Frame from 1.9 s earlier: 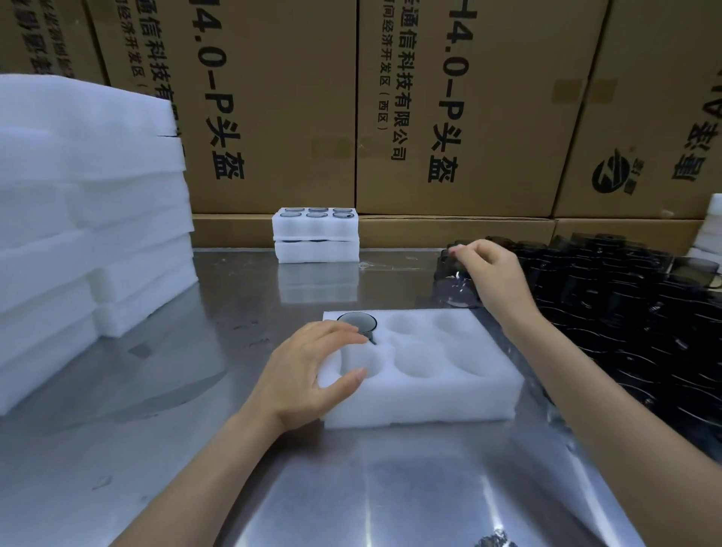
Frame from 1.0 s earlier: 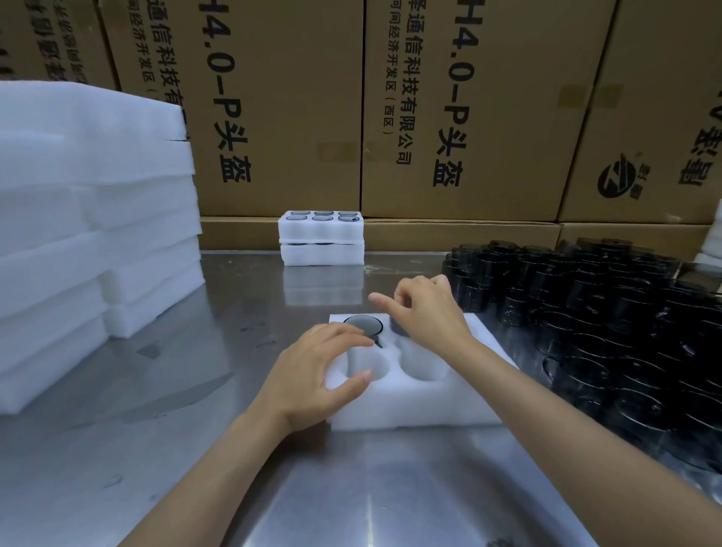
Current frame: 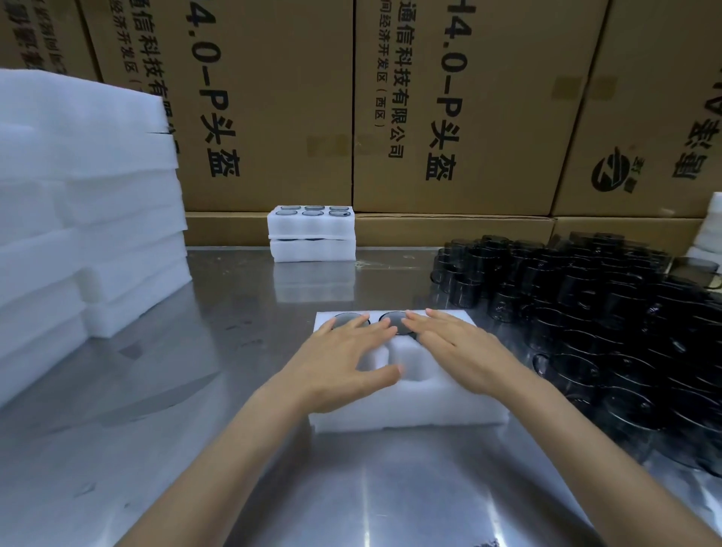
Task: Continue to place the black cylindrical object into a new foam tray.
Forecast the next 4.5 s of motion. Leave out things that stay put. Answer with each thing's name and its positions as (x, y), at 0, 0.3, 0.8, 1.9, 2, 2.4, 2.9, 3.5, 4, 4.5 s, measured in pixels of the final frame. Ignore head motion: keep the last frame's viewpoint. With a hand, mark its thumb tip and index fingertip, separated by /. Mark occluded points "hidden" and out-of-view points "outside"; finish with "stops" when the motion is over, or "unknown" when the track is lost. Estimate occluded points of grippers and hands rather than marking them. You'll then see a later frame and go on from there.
dark glass cup: hidden hidden hidden (444, 310) (445, 306) (453, 308) (439, 314) (436, 317) (434, 322) (435, 326)
left hand: (397, 366)/(400, 323) (383, 342)/(393, 347) (384, 343)/(391, 352) (384, 355)/(383, 354) (384, 359)/(383, 356) (385, 418)/(387, 337) (367, 414)/(377, 337) (426, 341)/(418, 289) (438, 357)/(459, 326) (432, 342)/(435, 344)
right hand: (419, 327)/(396, 313) (479, 308)/(487, 297) (505, 325)/(509, 315) (441, 316)/(426, 281) (439, 311)/(432, 276) (441, 295)/(459, 290) (418, 312)/(429, 281) (460, 307)/(439, 281) (457, 329)/(424, 328) (512, 347)/(506, 328)

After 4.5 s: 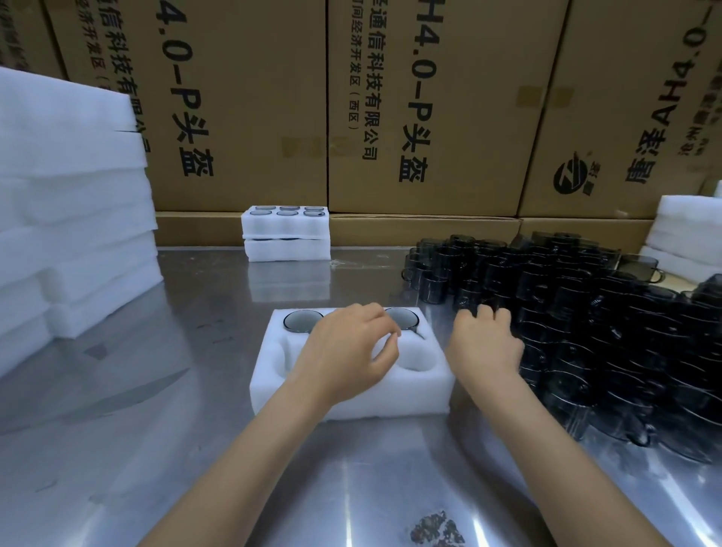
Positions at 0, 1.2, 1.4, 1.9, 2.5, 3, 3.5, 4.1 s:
dark glass cup: hidden (350, 314) (301, 320) (292, 341) (290, 354) (293, 360) (299, 360) (299, 360)
left hand: (393, 332)/(396, 335) (313, 350)/(310, 300) (278, 346)/(264, 282) (264, 336)/(264, 288) (255, 362)/(288, 321) (265, 384)/(293, 362) (225, 342)/(264, 343) (228, 344)/(267, 349)
right hand: (469, 337)/(465, 320) (326, 322)/(344, 271) (266, 333)/(285, 280) (259, 346)/(274, 326) (300, 349)/(295, 307) (288, 370)/(291, 339) (443, 337)/(468, 327) (472, 329)/(471, 304)

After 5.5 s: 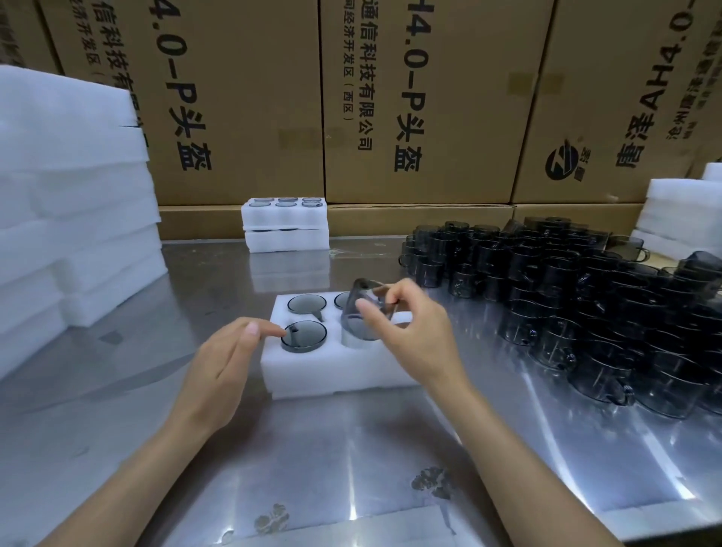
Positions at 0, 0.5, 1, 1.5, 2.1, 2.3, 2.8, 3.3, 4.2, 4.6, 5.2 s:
dark glass cup: (365, 309) (361, 323) (357, 328) stops
dark glass cup: hidden hidden hidden hidden hidden (470, 326) (450, 279) (408, 317) (406, 330) (404, 334) (411, 332)
left hand: (249, 321)/(285, 333) (309, 352)/(318, 330) (340, 359)/(343, 309) (343, 364)/(344, 335) (332, 349)/(345, 336) (330, 346)/(345, 336) (327, 344)/(345, 341) (326, 344)/(344, 341) (402, 358)/(407, 314) (404, 369)/(402, 337) (286, 326)/(251, 313)
right hand: (359, 304)/(387, 311) (357, 328)/(357, 293) (358, 329)/(356, 286) (355, 332)/(353, 307) (479, 316)/(497, 297) (445, 304)/(468, 307) (452, 288)/(448, 283) (415, 320)/(406, 322) (408, 323)/(394, 293) (405, 334)/(391, 306) (435, 308)/(428, 317)

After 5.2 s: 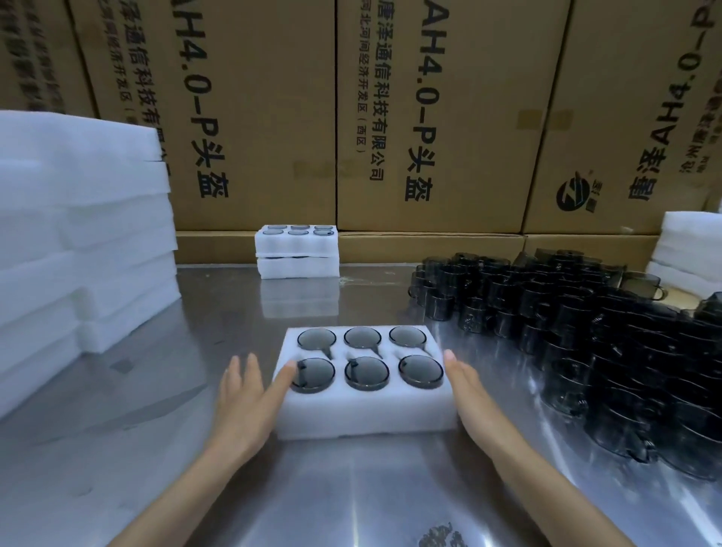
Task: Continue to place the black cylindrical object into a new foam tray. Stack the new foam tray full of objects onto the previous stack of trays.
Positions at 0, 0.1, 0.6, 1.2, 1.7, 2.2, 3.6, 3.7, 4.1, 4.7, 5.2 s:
white foam tray: (365, 381) (364, 377) (341, 301) (320, 224) (289, 215) (292, 216) stops
white foam tray: (32, 186) (32, 186) (32, 186) (32, 186) (32, 186) (32, 186) (32, 186) (32, 186) outside (197, 321) (331, 361)
dark glass cup: (362, 337) (360, 334) (336, 269) (321, 206) hidden hidden (292, 205) stops
dark glass cup: (407, 336) (404, 334) (371, 261) (346, 209) hidden hidden (317, 206) stops
dark glass cup: (311, 374) (312, 369) (297, 304) (291, 212) (264, 205) (267, 207) stops
dark glass cup: (367, 373) (365, 369) (340, 296) (321, 217) (287, 204) (290, 206) (296, 209) stops
dark glass cup: (420, 371) (418, 368) (386, 294) (357, 224) (313, 204) (317, 206) (322, 209) stops
left hand: (294, 362)/(259, 346) (310, 357)/(304, 359) (297, 311)/(301, 300) (306, 320)/(296, 301) (307, 324)/(297, 301) (307, 322)/(297, 299) (270, 417)/(274, 395) (201, 341)/(207, 311) outside (300, 311)/(278, 300) (374, 347)/(357, 301)
right hand: (444, 349)/(437, 355) (431, 344)/(415, 354) (388, 295)/(380, 299) (355, 224)/(355, 237) (314, 201)/(324, 216) (311, 217)/(338, 216) (361, 380)/(344, 384) (362, 381)/(346, 386) (359, 379)/(340, 385) (364, 352)/(355, 365) (399, 344)/(399, 351)

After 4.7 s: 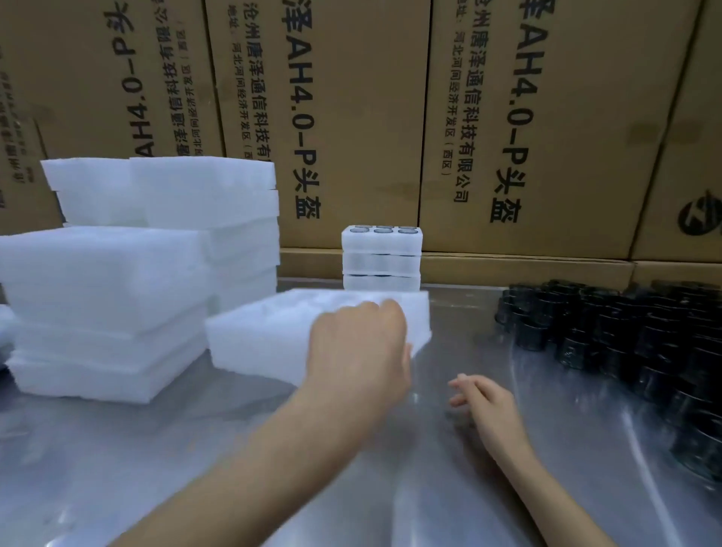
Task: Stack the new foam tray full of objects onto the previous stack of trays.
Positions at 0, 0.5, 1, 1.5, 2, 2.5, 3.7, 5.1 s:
white foam tray: (316, 333) (426, 384) (482, 414) (493, 419) (493, 418) (503, 415) stops
dark glass cup: hidden hidden hidden hidden (603, 320) (540, 322) (449, 358) (450, 368)
left hand: (410, 332)/(391, 321) (476, 374)/(456, 326) (374, 342)/(396, 358) (417, 371)/(422, 364) (417, 369)/(420, 364) (422, 371)/(438, 357) (408, 357)/(418, 340) (422, 387)/(438, 363)
right hand: (457, 378)/(448, 390) (496, 373)/(494, 381) (560, 375)/(565, 403) (575, 362)/(579, 344) (590, 330)/(614, 325) (520, 313)/(552, 334) (424, 359)/(428, 318) (548, 333)/(555, 315)

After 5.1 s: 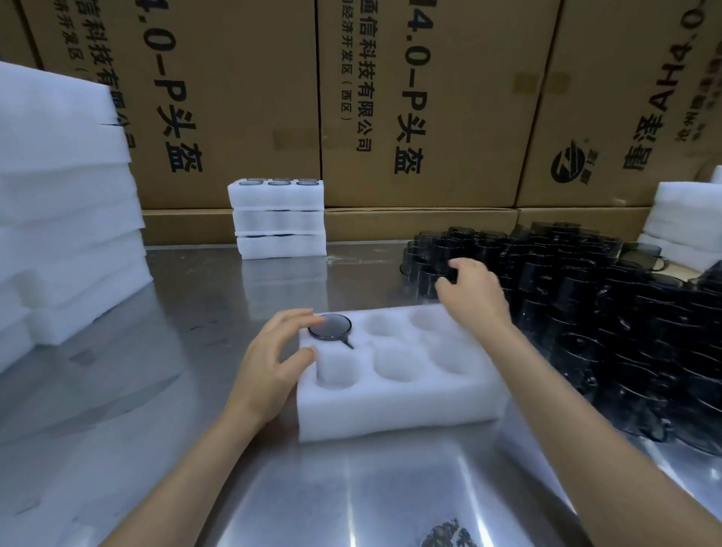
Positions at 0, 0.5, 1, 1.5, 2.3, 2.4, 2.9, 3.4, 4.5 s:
white foam tray: (397, 370) (400, 369) (397, 367) (378, 376) stops
dark glass cup: hidden (522, 254) (462, 239) (366, 313) (365, 326) stops
dark glass cup: hidden hidden hidden (470, 294) (470, 294) (470, 294) (467, 294) (465, 294) (420, 317)
left hand: (312, 352)/(329, 322) (320, 354)/(339, 331) (306, 354)/(324, 344) (291, 355)/(301, 349) (335, 360)/(363, 320) (337, 361)/(365, 323) (354, 356)/(362, 324) stops
right hand: (443, 277)/(450, 259) (516, 277)/(514, 265) (444, 230)/(463, 243) (339, 296)/(368, 308) (387, 333)/(368, 310) (387, 332)/(368, 311) (424, 283)/(405, 276) (447, 300)/(458, 302) (419, 309)/(409, 310)

